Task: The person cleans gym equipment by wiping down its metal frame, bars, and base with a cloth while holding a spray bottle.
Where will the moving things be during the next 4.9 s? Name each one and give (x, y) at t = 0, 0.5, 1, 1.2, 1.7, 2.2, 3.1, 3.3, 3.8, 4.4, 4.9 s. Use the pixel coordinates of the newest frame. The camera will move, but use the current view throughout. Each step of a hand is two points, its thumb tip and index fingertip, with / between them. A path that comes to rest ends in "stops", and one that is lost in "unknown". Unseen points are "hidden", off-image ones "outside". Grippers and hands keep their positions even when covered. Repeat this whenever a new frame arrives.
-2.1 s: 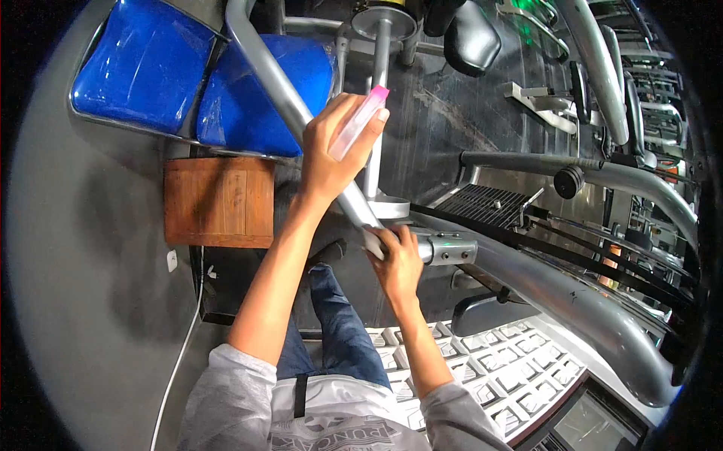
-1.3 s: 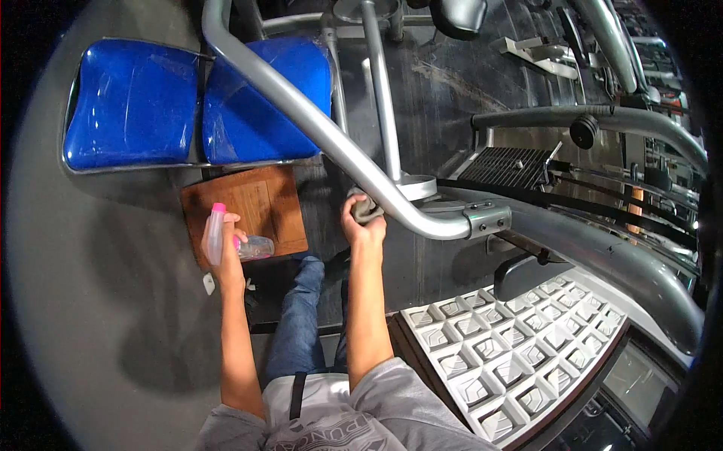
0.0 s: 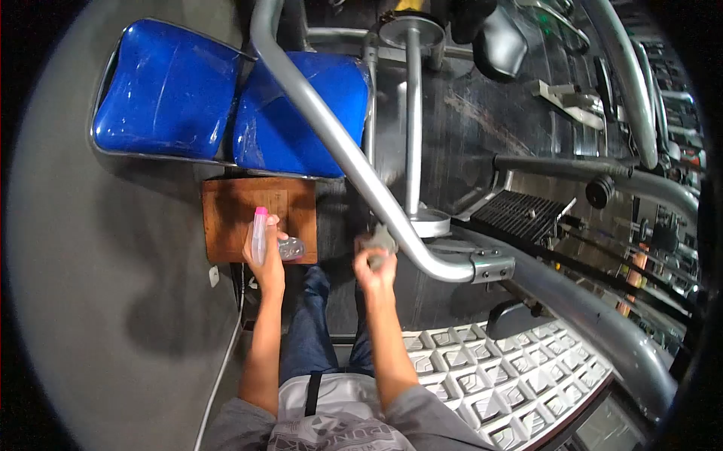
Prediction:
clear spray bottle with pink nozzle: (269, 242) (311, 179) (311, 140) (312, 135) (313, 136) (312, 137) (314, 137) (316, 138) (274, 177) (232, 236) (224, 233)
grey cleaning cloth: (377, 240) (394, 239) (417, 221) (412, 212) (406, 204) (365, 150) (395, 193) (381, 183) (370, 192) (354, 155) (333, 119)
left hand: (271, 217)/(275, 213) (323, 150)/(317, 159) (335, 108)/(309, 117) (335, 110)/(308, 116) (330, 111)/(307, 118) (330, 112)/(306, 118) (331, 112)/(305, 118) (333, 110)/(306, 118) (285, 156)/(283, 161) (241, 221)/(238, 217) (230, 218)/(230, 216)
right hand: (383, 234)/(379, 227) (398, 248)/(395, 224) (413, 223)/(412, 210) (408, 214)/(406, 201) (400, 203)/(398, 197) (363, 150)/(362, 142) (394, 200)/(384, 179) (381, 192)/(377, 170) (375, 200)/(358, 180) (338, 178)/(339, 169) (314, 139)/(318, 138)

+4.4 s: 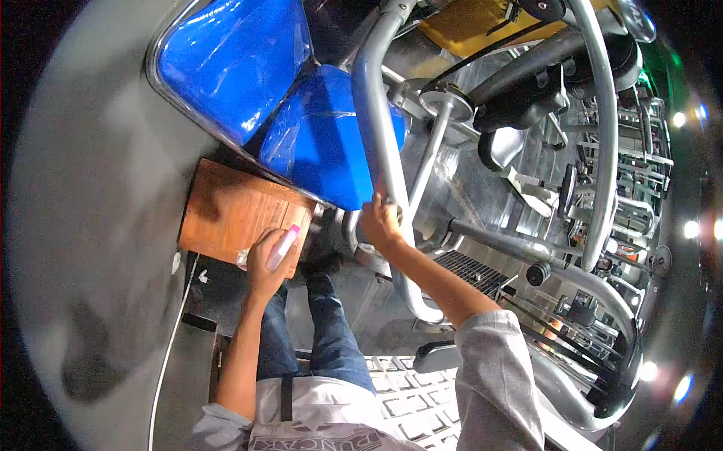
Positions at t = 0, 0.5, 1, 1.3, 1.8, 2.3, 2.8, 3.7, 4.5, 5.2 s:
clear spray bottle with pink nozzle: (278, 251) (266, 245) (313, 189) (349, 139) (356, 75) (351, 76) (351, 76) (351, 76) (328, 101) (254, 181)
grey cleaning cloth: (391, 207) (385, 169) (391, 160) (414, 210) (403, 177) (377, 140) (392, 161) (393, 117) (386, 159) (378, 148)
left hand: (295, 241)/(289, 233) (281, 232)/(275, 228) (331, 175)/(324, 176) (369, 122)/(360, 125) (383, 65)/(357, 67) (374, 63)/(352, 64) (373, 62)/(352, 67) (373, 63)/(354, 68) (343, 80)/(342, 87) (269, 158)/(271, 164)
right hand: (371, 221)/(372, 213) (360, 179)/(363, 179) (397, 169)/(384, 151) (410, 214)/(411, 196) (401, 171)/(398, 169) (378, 134)/(377, 130) (391, 153)/(385, 152) (393, 114)/(392, 108) (390, 164)/(384, 149) (354, 158)/(358, 159)

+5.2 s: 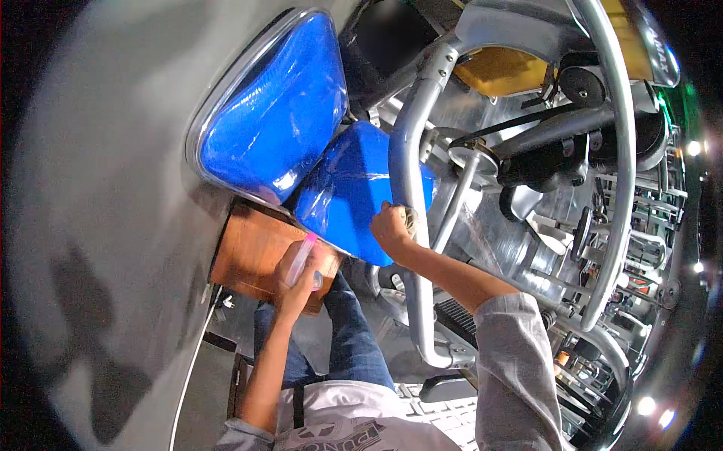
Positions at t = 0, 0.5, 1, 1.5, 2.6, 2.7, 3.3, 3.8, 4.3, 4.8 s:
clear spray bottle with pink nozzle: (300, 265) (304, 258) (361, 191) (395, 126) (395, 126) (397, 126) (397, 124) (373, 103) (343, 84) (339, 83)
grey cleaning cloth: (409, 220) (414, 217) (414, 204) (422, 181) (408, 176) (407, 157) (417, 190) (414, 154) (395, 163) (381, 170)
left hand: (315, 247)/(315, 247) (314, 236)/(316, 238) (373, 171)/(370, 175) (418, 121)/(398, 114) (419, 121)/(395, 110) (418, 120)/(399, 109) (422, 121)/(396, 106) (389, 96)/(387, 96) (370, 69)/(362, 83) (361, 68)/(360, 81)
right hand: (387, 228)/(390, 229) (389, 220)/(391, 221) (414, 211)/(415, 189) (421, 175)/(420, 169) (408, 162)/(401, 165) (406, 141)/(400, 145) (417, 180)/(416, 179) (415, 170)/(414, 142) (392, 165)/(392, 162) (362, 173)/(364, 172)

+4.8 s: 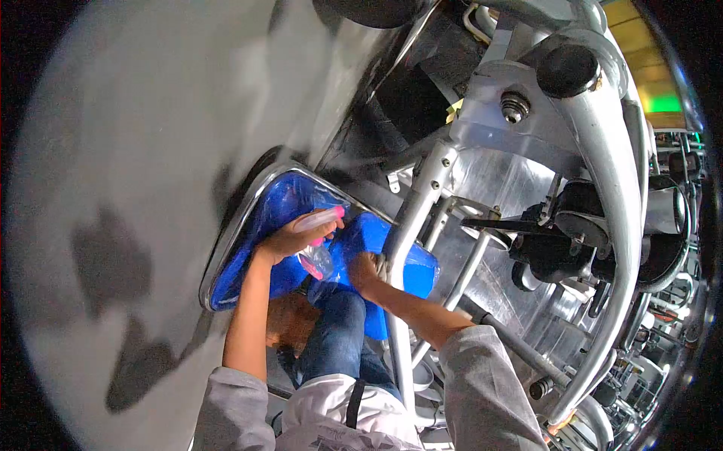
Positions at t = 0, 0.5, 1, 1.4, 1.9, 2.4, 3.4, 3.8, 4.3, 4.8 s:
clear spray bottle with pink nozzle: (315, 235) (316, 233) (318, 234) (321, 231) (367, 231) (383, 224) (390, 221) (375, 226) (370, 235) (371, 234)
grey cleaning cloth: (381, 266) (399, 224) (400, 204) (419, 223) (424, 233) (402, 238) (414, 225) (406, 230) hidden hidden
left hand: (333, 222)/(340, 221) (331, 224)/(339, 218) (333, 221)/(340, 219) (337, 224)/(339, 220) (383, 225)/(378, 225) (396, 212)/(387, 211) (397, 219)/(389, 205) (385, 210)/(374, 205) (373, 219)/(359, 211) (374, 220)/(359, 210)
right hand: (363, 269)/(365, 268) (370, 230)/(373, 230) (396, 220)/(398, 218) (414, 227)/(421, 207) (422, 226)/(426, 223) (403, 228)/(401, 227) (412, 231)/(418, 212) (412, 233)/(406, 217) (394, 205)/(393, 199) (381, 209)/(380, 201)

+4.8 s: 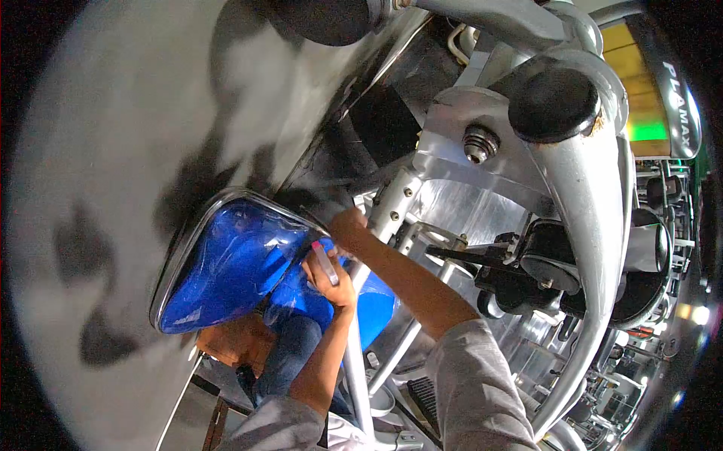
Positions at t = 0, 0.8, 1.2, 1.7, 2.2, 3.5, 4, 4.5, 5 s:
clear spray bottle with pink nozzle: (325, 265) (349, 250) (353, 214) (361, 256) (355, 252) (357, 251) stops
grey cleaning cloth: hidden (390, 311) (390, 310) (419, 247) (405, 220) (406, 212) (411, 221) (400, 239) (391, 195)
left hand: (329, 250)/(314, 239) (366, 239)/(356, 235) (389, 207)/(369, 205) (383, 253)/(367, 245) (378, 257)/(360, 237) (379, 255)/(362, 236) (381, 255)/(363, 234) (379, 256)/(363, 231) (382, 256)/(359, 229)
right hand: (340, 236)/(340, 228) (406, 297)/(403, 294) (404, 298)/(399, 296) (417, 246)/(424, 238) (404, 222)/(414, 213) (411, 207)/(415, 204) (407, 220)/(411, 214) (397, 238)/(406, 228) (377, 211)/(377, 208)

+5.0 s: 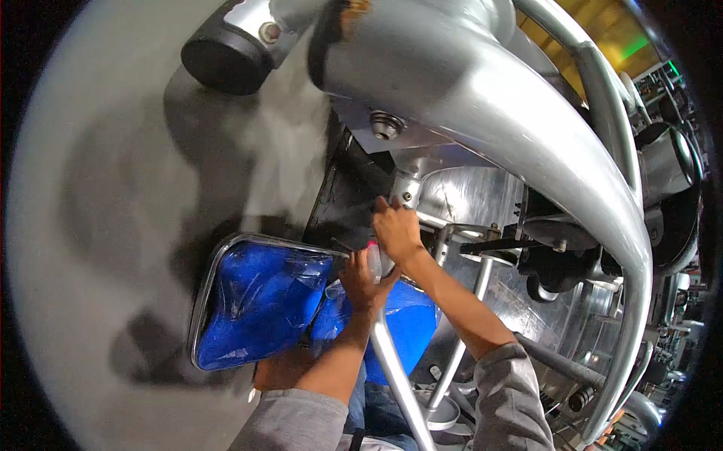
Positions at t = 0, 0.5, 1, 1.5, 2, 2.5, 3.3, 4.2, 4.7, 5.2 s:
clear spray bottle with pink nozzle: (374, 262) (373, 263) (375, 264) (373, 264) (373, 264) (373, 263) (372, 263) (376, 270) (343, 235) (339, 214)
grey cleaning cloth: (391, 204) (397, 190) (402, 176) (398, 176) (395, 167) (391, 210) (417, 193) (460, 187) (410, 177) (435, 162)
left hand: (400, 265)/(371, 245) (399, 265)/(371, 244) (397, 265)/(368, 248) (398, 266)/(369, 247) (399, 265)/(370, 246) (399, 266)/(371, 246) (398, 265)/(375, 245) (397, 265)/(377, 252) (363, 225)/(359, 224) (358, 201)/(360, 201)
right hand: (382, 223)/(381, 220) (367, 215)/(370, 213) (378, 194)/(379, 194) (377, 201)/(378, 197) (373, 180)/(370, 178) (405, 216)/(396, 200) (424, 202)/(423, 185) (456, 195)/(485, 180) (403, 189)/(408, 175) (409, 173)/(412, 158)

